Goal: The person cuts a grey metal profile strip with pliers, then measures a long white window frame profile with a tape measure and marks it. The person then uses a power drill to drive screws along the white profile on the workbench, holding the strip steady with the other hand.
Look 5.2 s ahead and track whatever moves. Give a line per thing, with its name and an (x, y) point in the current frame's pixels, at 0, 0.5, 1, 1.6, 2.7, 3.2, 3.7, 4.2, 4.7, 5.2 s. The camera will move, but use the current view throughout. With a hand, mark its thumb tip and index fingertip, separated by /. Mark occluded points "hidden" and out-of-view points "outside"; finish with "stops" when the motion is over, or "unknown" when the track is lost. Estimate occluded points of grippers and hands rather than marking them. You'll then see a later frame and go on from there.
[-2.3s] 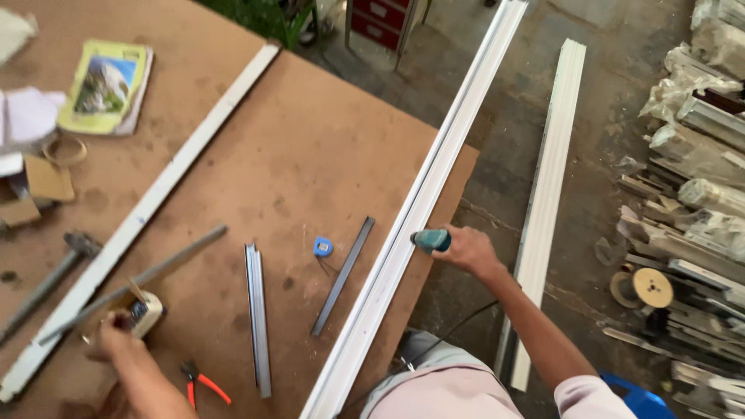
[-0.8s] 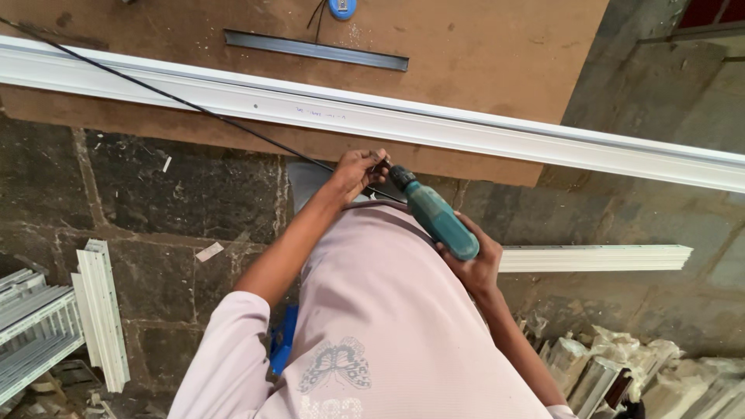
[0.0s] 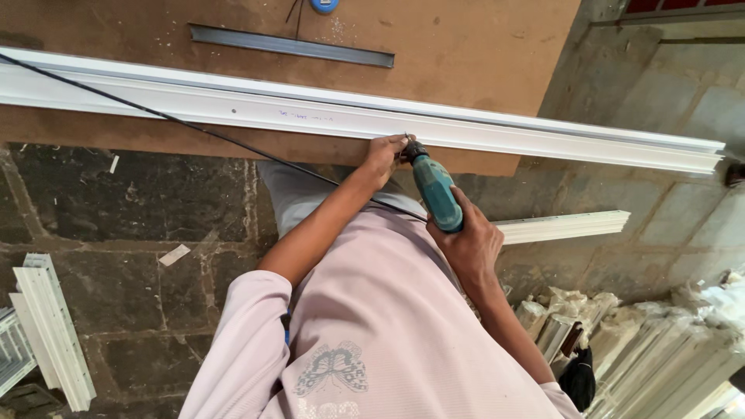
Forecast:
teal corded power drill: (434, 190) (440, 183) (445, 173) (446, 170) (451, 161) (446, 157) (503, 90) outside outside outside
long white window frame profile: (355, 116) (355, 116) (355, 116) (355, 116) (355, 116) (355, 116) (370, 111) (408, 117) (379, 116) (377, 128)
left hand: (411, 134)/(422, 133) (416, 135)/(425, 135) (434, 179)/(450, 146) (447, 187)/(446, 147) (428, 176)/(431, 135) (318, 127)/(307, 132) (267, 84)/(274, 97) outside (245, 124)/(237, 85) (225, 114)/(220, 98)
right hand: (429, 218)/(453, 186) (434, 212)/(458, 178) (438, 205)/(459, 164) (442, 203)/(460, 161) (449, 188)/(454, 143) (444, 174)/(446, 143) (511, 92)/(509, 88) outside (387, 144)/(386, 95) (382, 139)/(381, 109)

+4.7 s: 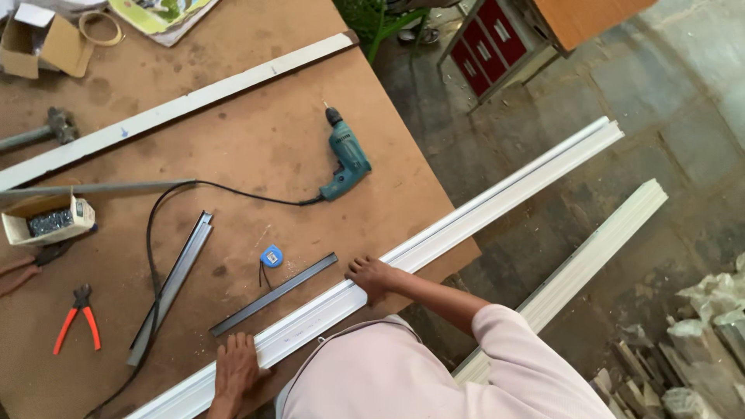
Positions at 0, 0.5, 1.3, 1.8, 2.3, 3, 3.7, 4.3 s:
teal corded power drill: (347, 155) (347, 155) (347, 155) (347, 155) (347, 155) (348, 141) (440, 351) (472, 345)
long white window frame profile: (349, 296) (350, 303) (334, 314) (309, 337) (344, 309) stops
small metal screw: hidden hidden hidden hidden hidden hidden (356, 367) (394, 345)
left hand: (270, 368)/(252, 346) (254, 371)/(246, 363) (235, 369)/(233, 371) (248, 389)/(248, 371) (262, 400)/(254, 395) outside/(308, 418) (353, 364)/(354, 356) (388, 344)/(394, 343)
right hand: (372, 306)/(349, 277) (367, 305)/(352, 287) (360, 308)/(353, 295) (364, 315)/(353, 304) (354, 173)/(344, 187) (348, 143)/(339, 142) (464, 373)/(443, 336) (495, 366)/(472, 330)

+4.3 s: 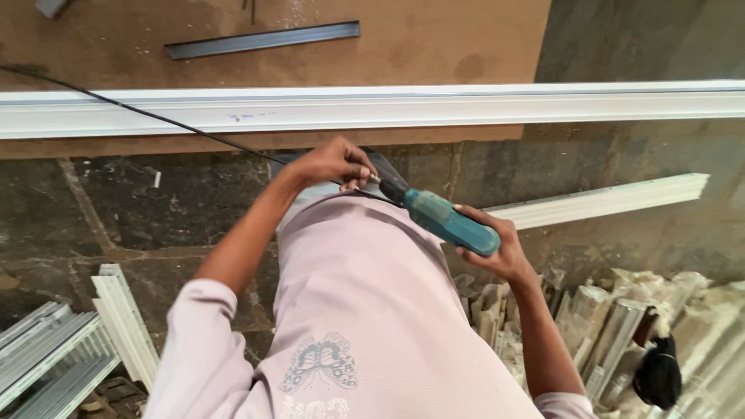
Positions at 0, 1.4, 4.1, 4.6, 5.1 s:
teal corded power drill: (445, 219) (454, 144) (427, 192) (400, 196) (389, 192)
small metal screw: (371, 176) (412, 114) stops
left hand: (365, 172)/(371, 175) (463, 163)/(473, 118) unknown
right hand: (458, 250)/(459, 208) (451, 171)/(475, 152) (416, 220)/(447, 190) (393, 227)/(420, 191) (393, 224)/(404, 184)

